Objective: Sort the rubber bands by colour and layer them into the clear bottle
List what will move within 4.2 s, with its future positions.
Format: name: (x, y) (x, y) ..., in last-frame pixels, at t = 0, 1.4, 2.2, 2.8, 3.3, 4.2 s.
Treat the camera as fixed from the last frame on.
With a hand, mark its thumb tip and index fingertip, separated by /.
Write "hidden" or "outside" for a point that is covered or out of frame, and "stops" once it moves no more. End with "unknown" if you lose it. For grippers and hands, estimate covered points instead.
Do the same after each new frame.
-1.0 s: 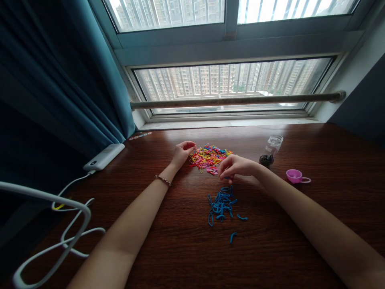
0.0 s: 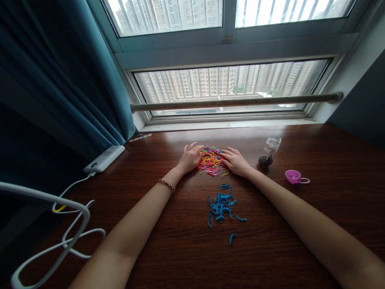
right hand: (222, 160)/(218, 155) (228, 153)/(223, 152) (229, 154)/(225, 155) (228, 155)/(224, 156) (229, 153)/(226, 152) (225, 155)/(223, 155)

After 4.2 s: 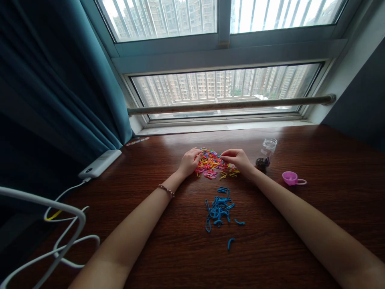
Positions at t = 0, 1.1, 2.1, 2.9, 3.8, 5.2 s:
blue rubber band: (220, 157) (207, 196) stops
left hand: (202, 155)/(205, 153) (202, 156)/(201, 156) (200, 155)/(199, 154) (201, 157)/(197, 158) (207, 160)/(209, 156) (213, 169)/(222, 168)
right hand: (222, 158)/(221, 158) (219, 164)/(213, 163) (224, 157)/(219, 157) (224, 157)/(221, 158) (232, 151)/(228, 149) (219, 164)/(220, 175)

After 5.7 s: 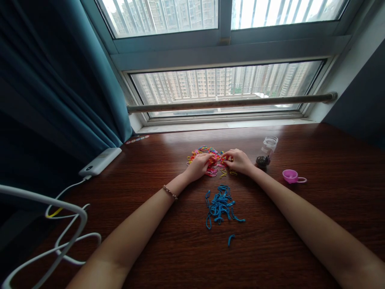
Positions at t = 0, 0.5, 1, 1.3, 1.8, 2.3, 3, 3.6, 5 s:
blue rubber band: hidden hidden hidden hidden (219, 156) (223, 187) (223, 187) hidden hidden
left hand: (209, 162)/(216, 157) (206, 157)/(209, 153) (205, 161)/(208, 159) (204, 160)/(206, 159) (205, 157)/(204, 157) (202, 153)/(203, 153) (210, 157)/(210, 155) (230, 187)/(230, 186) (207, 157)/(208, 149)
right hand: (225, 161)/(223, 158) (227, 154)/(224, 152) (226, 154)/(224, 152) (226, 154)/(224, 152) (221, 159)/(219, 158) (222, 180)/(215, 179) (224, 158)/(219, 155) (230, 150)/(228, 150) (225, 153)/(224, 154)

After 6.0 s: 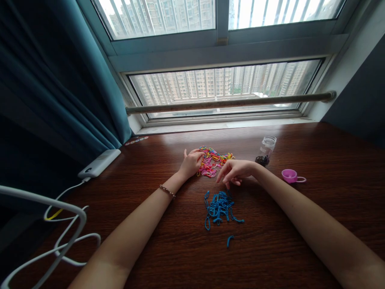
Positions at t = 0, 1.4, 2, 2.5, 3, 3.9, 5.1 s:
blue rubber band: hidden hidden hidden (217, 171) (218, 178) (222, 195) hidden
left hand: (203, 156)/(207, 156) (204, 156)/(207, 154) (237, 210)/(234, 207) (202, 154)/(201, 148) (201, 153)/(202, 153) (222, 196)/(221, 198) (203, 155)/(207, 151)
right hand: (226, 182)/(218, 183) (228, 151)/(224, 151) (231, 144)/(230, 157) (215, 161)/(213, 172) (227, 144)/(222, 149) (229, 147)/(225, 152) (213, 154)/(206, 151)

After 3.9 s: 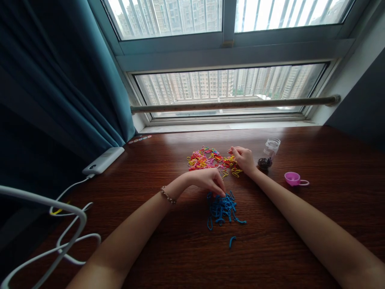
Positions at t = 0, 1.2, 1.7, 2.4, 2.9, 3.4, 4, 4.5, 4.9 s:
pile of multicoloured rubber bands: (212, 161) (210, 163) (201, 164) (204, 166) stops
left hand: (225, 197)/(224, 198) (206, 155)/(210, 151) (191, 156)/(198, 156) (195, 156)/(195, 154) (191, 150)/(191, 149) (190, 155)/(190, 154) (190, 151)/(190, 154) (191, 161)/(190, 161) (190, 154)/(189, 152)
right hand: (232, 148)/(228, 153) (216, 154)/(209, 152) (212, 158)/(206, 155) (217, 151)/(213, 152) (215, 150)/(212, 150) (227, 153)/(224, 152) stops

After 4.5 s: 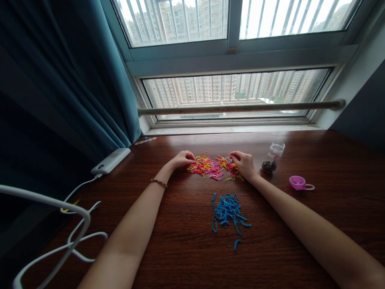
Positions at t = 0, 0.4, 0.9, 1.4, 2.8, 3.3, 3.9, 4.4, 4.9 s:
blue rubber band: hidden hidden (228, 158) (219, 163) (223, 185) (223, 185) (225, 190) hidden hidden
left hand: (196, 163)/(195, 162) (195, 156)/(193, 154) (196, 164)/(196, 163) (198, 161)/(197, 161) (199, 161)/(199, 159) (197, 153)/(196, 152) (223, 191)/(226, 191) (208, 164)/(207, 163) (198, 159)/(196, 157)
right hand: (231, 156)/(229, 156) (231, 156)/(228, 156) (229, 156)/(229, 155) (223, 160)/(219, 163) unknown

